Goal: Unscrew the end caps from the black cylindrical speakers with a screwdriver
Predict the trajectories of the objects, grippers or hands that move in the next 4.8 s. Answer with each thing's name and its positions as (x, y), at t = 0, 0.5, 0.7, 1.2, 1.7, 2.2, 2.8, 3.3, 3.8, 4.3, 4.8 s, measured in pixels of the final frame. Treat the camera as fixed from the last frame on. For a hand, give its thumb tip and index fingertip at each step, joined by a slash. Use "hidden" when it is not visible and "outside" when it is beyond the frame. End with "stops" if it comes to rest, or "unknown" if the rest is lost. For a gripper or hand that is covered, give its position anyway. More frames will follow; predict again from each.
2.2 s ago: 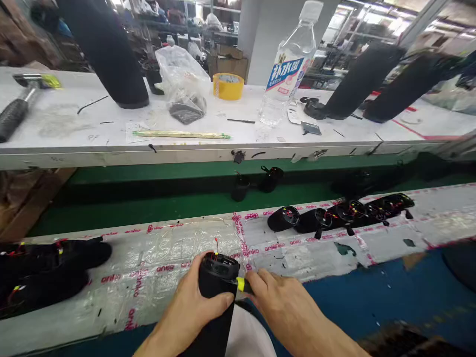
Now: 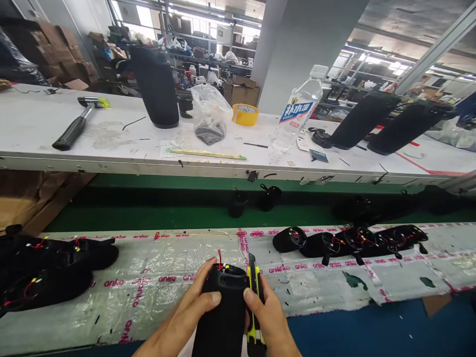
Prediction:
yellow and black utility knife: (254, 297) (257, 300) (253, 303) (254, 302) (252, 304) (257, 297) (252, 304) (251, 305) (250, 307) (252, 306) (244, 306)
black cylindrical speaker: (221, 314) (216, 319) (216, 320) (217, 322) (216, 323) (216, 316) (214, 319) stops
right hand: (244, 288)/(241, 276) (251, 301)/(249, 295) (250, 307)/(249, 299) (254, 310)/(251, 297) (247, 314)/(258, 308) (252, 300)/(253, 298) (247, 311)/(251, 300) (254, 310)/(255, 304) (258, 313)/(256, 306) (263, 312)/(258, 304) (252, 313)/(256, 311)

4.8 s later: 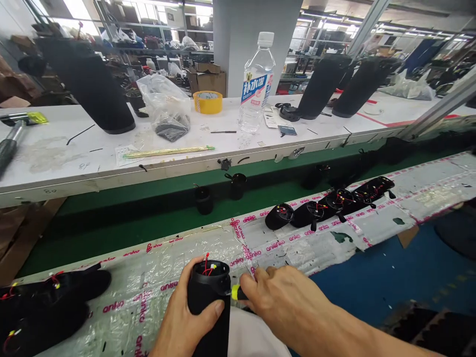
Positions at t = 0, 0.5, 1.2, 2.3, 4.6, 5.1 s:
yellow and black utility knife: (240, 293) (242, 289) (249, 275) (222, 288) (272, 256) (263, 263)
black cylindrical speaker: (208, 313) (214, 312) (208, 308) (198, 299) (181, 255) (181, 255)
black cylindrical speaker: hidden hidden hidden hidden (216, 226) (233, 255)
left hand: (220, 293)/(203, 258) (224, 290)/(205, 257) (198, 284)/(208, 262) (202, 273)/(187, 254) (203, 227)/(203, 204) (215, 242)/(213, 226)
right hand: (249, 297)/(251, 294) (263, 291)/(252, 290) (238, 279)/(238, 275) (221, 288)/(219, 287) (263, 249)/(257, 258) unknown

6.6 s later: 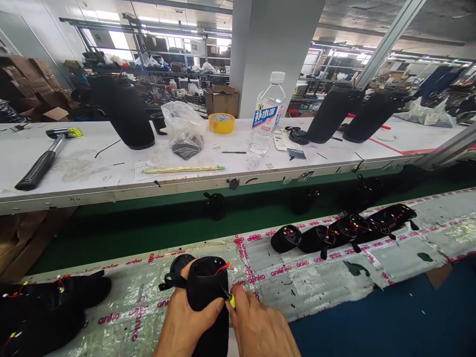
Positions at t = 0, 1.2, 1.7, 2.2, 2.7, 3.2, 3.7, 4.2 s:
yellow and black utility knife: (233, 301) (243, 317) (234, 308) (240, 310) (238, 310) (247, 296) (235, 306) (237, 306)
black cylindrical speaker: (209, 309) (203, 316) (201, 331) (202, 334) (203, 332) stops
left hand: (218, 293)/(208, 262) (200, 282)/(200, 260) (198, 299)/(208, 269) (202, 310)/(211, 272) (205, 314)/(211, 274) (199, 302)/(214, 272) (209, 316)/(214, 273) (220, 314)/(213, 271)
right hand: (232, 298)/(234, 301) (237, 321)/(233, 307) (239, 308)/(232, 308) (253, 308)/(242, 308) (251, 312)/(244, 312) (239, 298)/(239, 296) (235, 311)/(238, 312) (248, 312)/(242, 320)

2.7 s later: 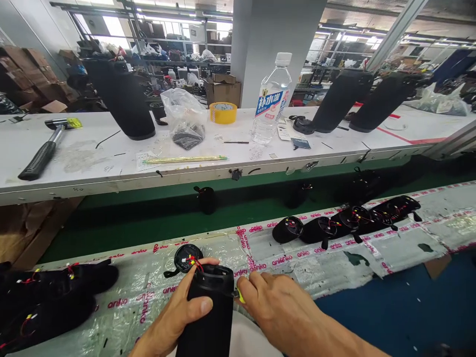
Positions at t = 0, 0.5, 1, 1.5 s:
yellow and black utility knife: (241, 296) (249, 282) (238, 292) (240, 292)
left hand: (209, 298)/(214, 262) (203, 287)/(217, 260) (213, 300)/(217, 261) (223, 298)/(216, 260)
right hand: (253, 297)/(246, 297) (241, 284)/(241, 282) (238, 296)/(241, 297) (250, 297)/(244, 305)

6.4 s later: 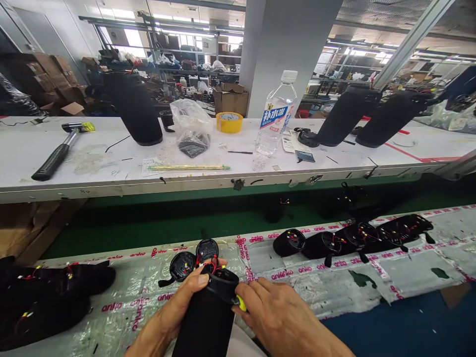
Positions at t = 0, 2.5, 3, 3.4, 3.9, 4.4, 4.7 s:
yellow and black utility knife: (242, 303) (280, 261) (267, 298) (250, 267) (266, 268) (252, 299) (246, 294)
black cylindrical speaker: hidden (238, 286) (228, 293) (220, 298) (210, 297) (213, 307) (213, 309)
left hand: (208, 273)/(223, 261) (250, 271)/(257, 247) unknown
right hand: (239, 303)/(242, 304) (265, 265)/(261, 256) (246, 298)/(252, 269) (236, 268)/(247, 280) (257, 273)/(253, 258) (249, 302)/(244, 293) (246, 298)/(245, 294)

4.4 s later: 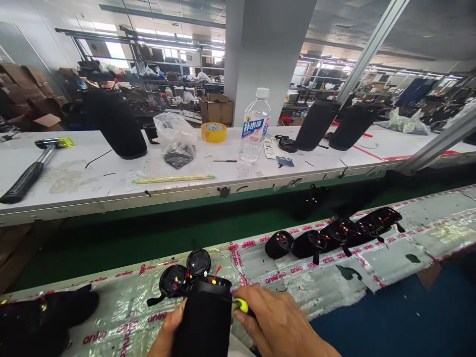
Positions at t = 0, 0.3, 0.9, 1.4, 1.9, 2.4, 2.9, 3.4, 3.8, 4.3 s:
yellow and black utility knife: (243, 306) (237, 302) (232, 299) (246, 288) (254, 297) (235, 306) (226, 311) (229, 315) (226, 315) (227, 309)
black cylindrical speaker: (205, 320) (205, 322) (206, 320) (201, 315) (222, 315) (207, 323) (200, 322) (199, 322) (195, 320) (201, 323)
left hand: (190, 292)/(209, 291) (193, 307)/(208, 288) (199, 314)/(208, 292) (189, 290)/(217, 295) (227, 310)/(222, 274) (202, 299)/(206, 280) (205, 305)/(204, 290) (209, 304)/(197, 281) (207, 306)/(190, 280) (206, 299)/(203, 293)
right hand: (241, 310)/(235, 301) (237, 306)/(236, 302) (242, 307)/(239, 307) (235, 296)/(230, 271) (240, 306)/(242, 295) (236, 312)/(229, 299) (229, 312)/(223, 306) (236, 317)/(227, 310) (235, 321)/(227, 316) (225, 311)/(223, 307)

